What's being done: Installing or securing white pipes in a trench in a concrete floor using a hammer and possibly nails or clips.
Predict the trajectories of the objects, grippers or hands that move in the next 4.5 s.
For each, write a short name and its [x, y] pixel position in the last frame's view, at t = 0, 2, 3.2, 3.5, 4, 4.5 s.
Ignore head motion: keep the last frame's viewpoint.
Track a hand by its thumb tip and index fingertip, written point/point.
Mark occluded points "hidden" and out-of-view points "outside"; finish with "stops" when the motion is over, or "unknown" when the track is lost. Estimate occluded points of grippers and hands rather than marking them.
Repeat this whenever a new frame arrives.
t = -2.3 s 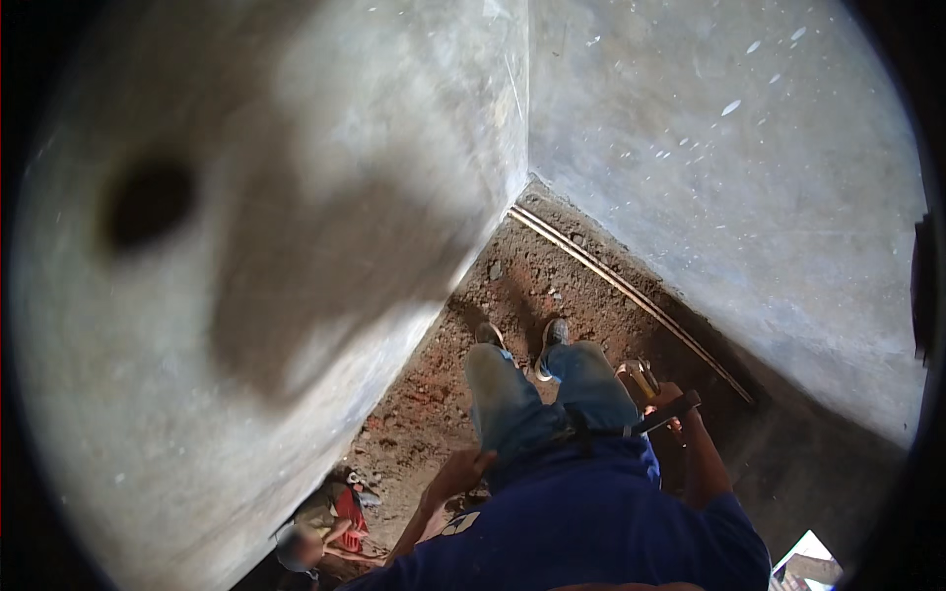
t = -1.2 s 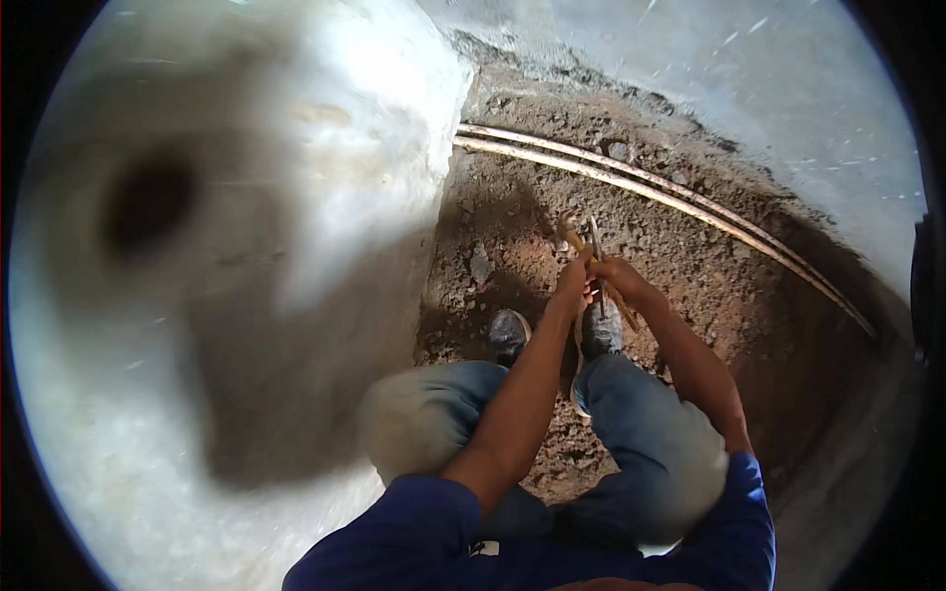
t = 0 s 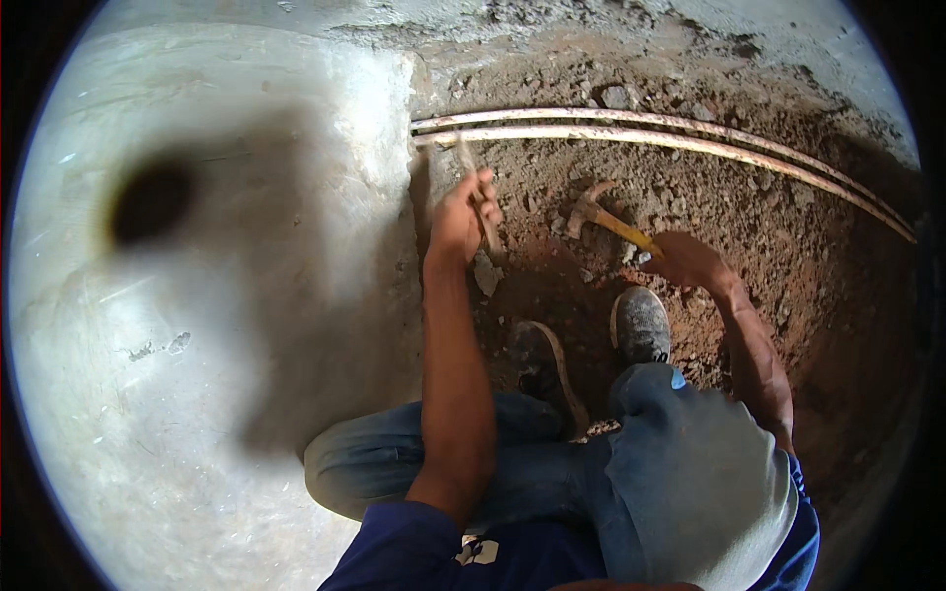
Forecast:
claw hammer with yellow handle: [627, 232] [626, 129] [606, 118] [557, 127] [626, 106] [517, 121]
metal chisel: [479, 199] [437, 119] [442, 117] stops
left hand: [488, 181]/[502, 190] [459, 107]/[456, 109] [455, 111]/[451, 115] [442, 107]/[437, 110] [455, 106]/[449, 105] [452, 105]/[450, 110]
right hand: [647, 267]/[662, 263] [581, 139]/[577, 148] [573, 132]/[568, 138] [545, 159]/[543, 160] [552, 132]/[547, 142] [532, 136]/[531, 148]

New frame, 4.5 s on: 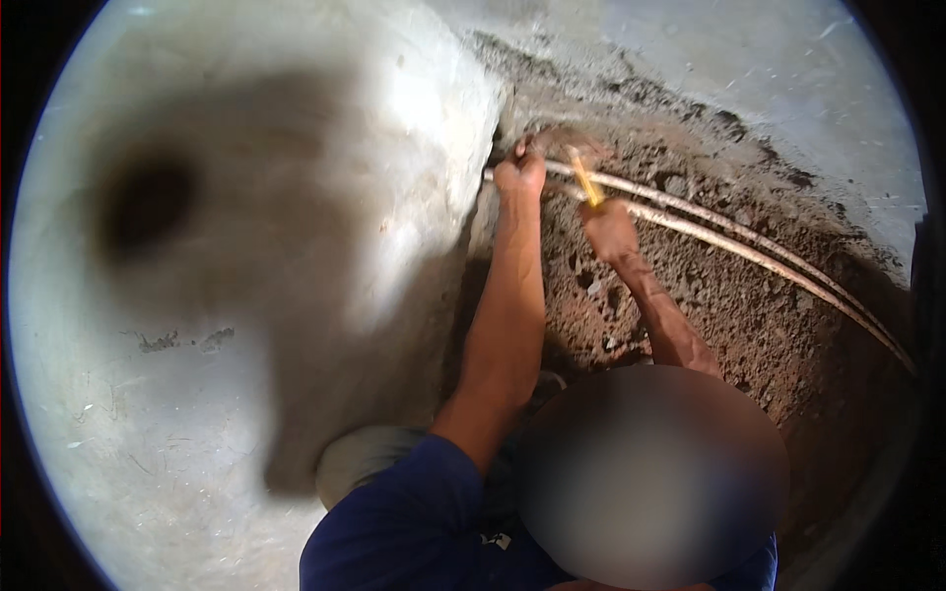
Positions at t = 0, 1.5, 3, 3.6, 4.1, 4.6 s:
claw hammer with yellow handle: [587, 183] [660, 274] [724, 190] [589, 182] [644, 182] [740, 188]
right hand: [598, 202]/[593, 212] [639, 290]/[643, 306] [675, 181]/[671, 196] [583, 216]/[580, 222] [620, 201]/[617, 212] [667, 181]/[659, 187]

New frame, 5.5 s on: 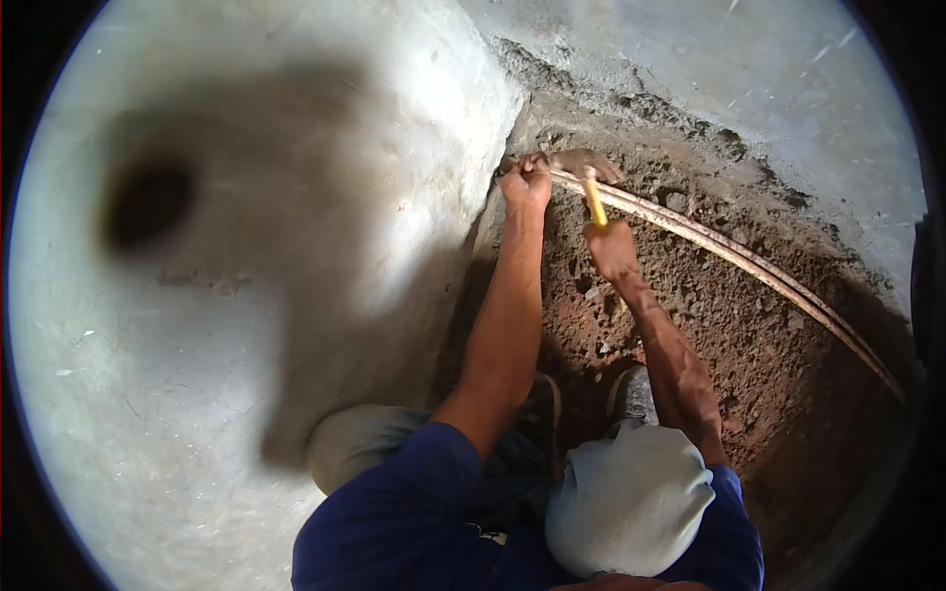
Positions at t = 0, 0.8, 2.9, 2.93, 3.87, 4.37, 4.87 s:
claw hammer with yellow handle: [596, 204] [692, 358] [661, 358] [660, 358] [675, 350] [836, 319] [690, 276]
metal chisel: [517, 164] [521, 188] [585, 234] [570, 230] [542, 185] [555, 180] [549, 181]
left hand: [533, 155]/[530, 160] [532, 188]/[541, 195] [592, 235]/[612, 249] [567, 225]/[588, 238] [537, 181]/[548, 178] [537, 168]/[545, 173] [552, 174]/[560, 175]
right hand: [615, 225]/[616, 228] [671, 378]/[669, 387] [651, 376]/[640, 381] [654, 378]/[643, 384] [657, 381]/[659, 382] [797, 362]/[792, 367] [657, 300]/[656, 294]

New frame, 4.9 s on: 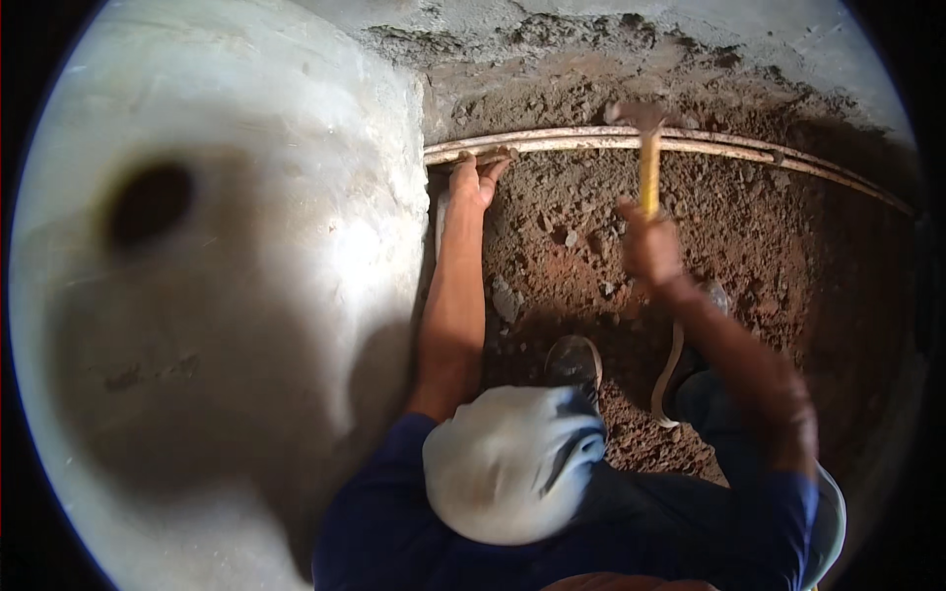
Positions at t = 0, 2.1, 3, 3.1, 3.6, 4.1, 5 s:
claw hammer with yellow handle: [650, 180] [664, 228] [609, 216] [609, 221] [595, 222] [628, 209] [649, 210]
metal chisel: [476, 160] [500, 161] [455, 172] [485, 161] [476, 165] stops
left hand: [476, 152]/[484, 150] [470, 152]/[482, 157] [454, 159]/[460, 150] [463, 154]/[471, 147] [467, 155]/[487, 154] stops
right hand: [630, 218]/[626, 214] [612, 213]/[611, 225] [584, 239]/[582, 249] [578, 242]/[571, 252] [574, 249]/[568, 260] [591, 225]/[589, 241] [596, 217]/[589, 232]

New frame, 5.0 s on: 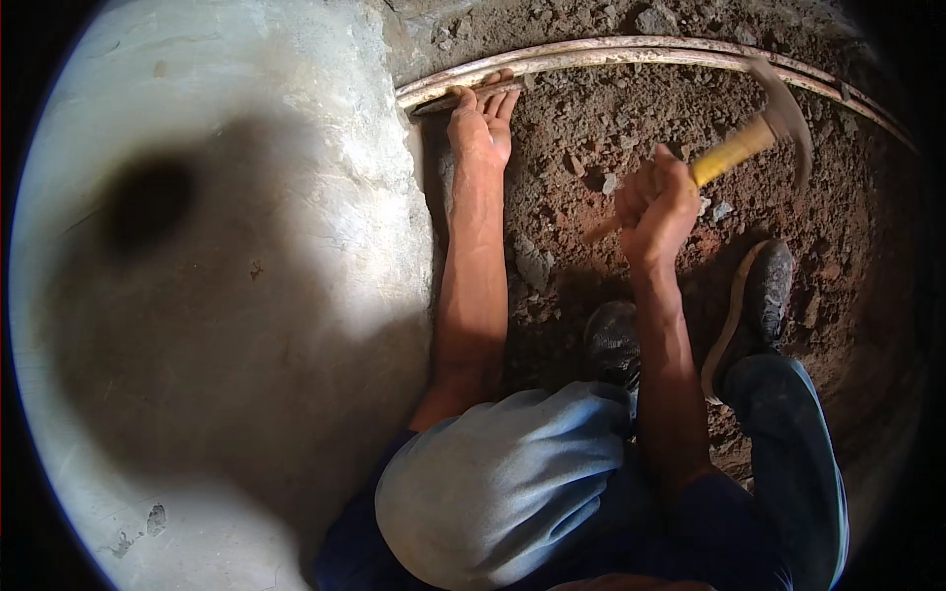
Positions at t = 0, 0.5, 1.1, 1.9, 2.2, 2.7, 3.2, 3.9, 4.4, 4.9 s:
claw hammer with yellow handle: [718, 160] [706, 153] [698, 149] [886, 169] hidden [716, 99] [718, 104] [597, 127] [567, 97] [646, 67]
metal chisel: [469, 96] [493, 108] [539, 93] [461, 94] [513, 127] [444, 121] [439, 101] [446, 86] [440, 78] [442, 79]
left hand: [462, 91]/[486, 81] [468, 99]/[490, 92] [532, 89]/[555, 87] [457, 95]/[475, 101] [516, 126]/[536, 139] [452, 134]/[463, 174] [446, 94]/[453, 94] [448, 82]/[448, 74] [440, 69]/[445, 65] [433, 73]/[441, 65]

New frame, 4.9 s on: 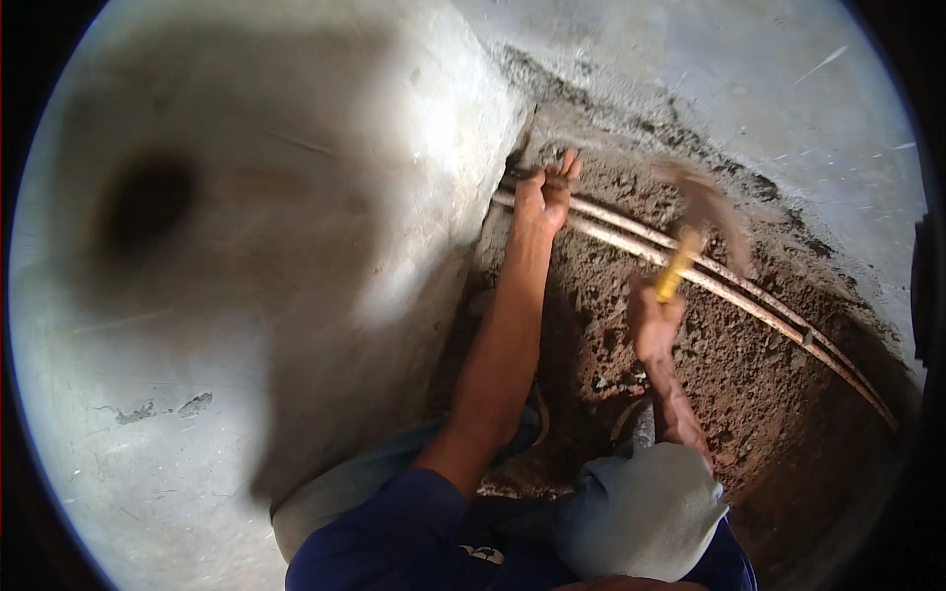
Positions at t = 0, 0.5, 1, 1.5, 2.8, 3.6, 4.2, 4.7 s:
claw hammer with yellow handle: [674, 269] [743, 325] [621, 240] [714, 375] [690, 378] [698, 376] [709, 385] [709, 393]
metal chisel: [538, 177] [551, 168] [540, 178] [573, 241] [563, 215] [593, 253] [586, 255] [682, 300]
left hand: [534, 168]/[544, 168] [546, 159]/[558, 155] [540, 171]/[552, 166] [574, 248]/[588, 261] [551, 203]/[581, 216] [580, 253]/[584, 265] [584, 265]/[583, 279] [684, 311]/[679, 322]
right hand: [644, 282]/[640, 285] [687, 299]/[675, 289] [606, 275]/[610, 288] [703, 389]/[699, 397] [682, 396]/[681, 405] [680, 399]/[682, 416] [690, 407]/[689, 423] [689, 414]/[690, 431]

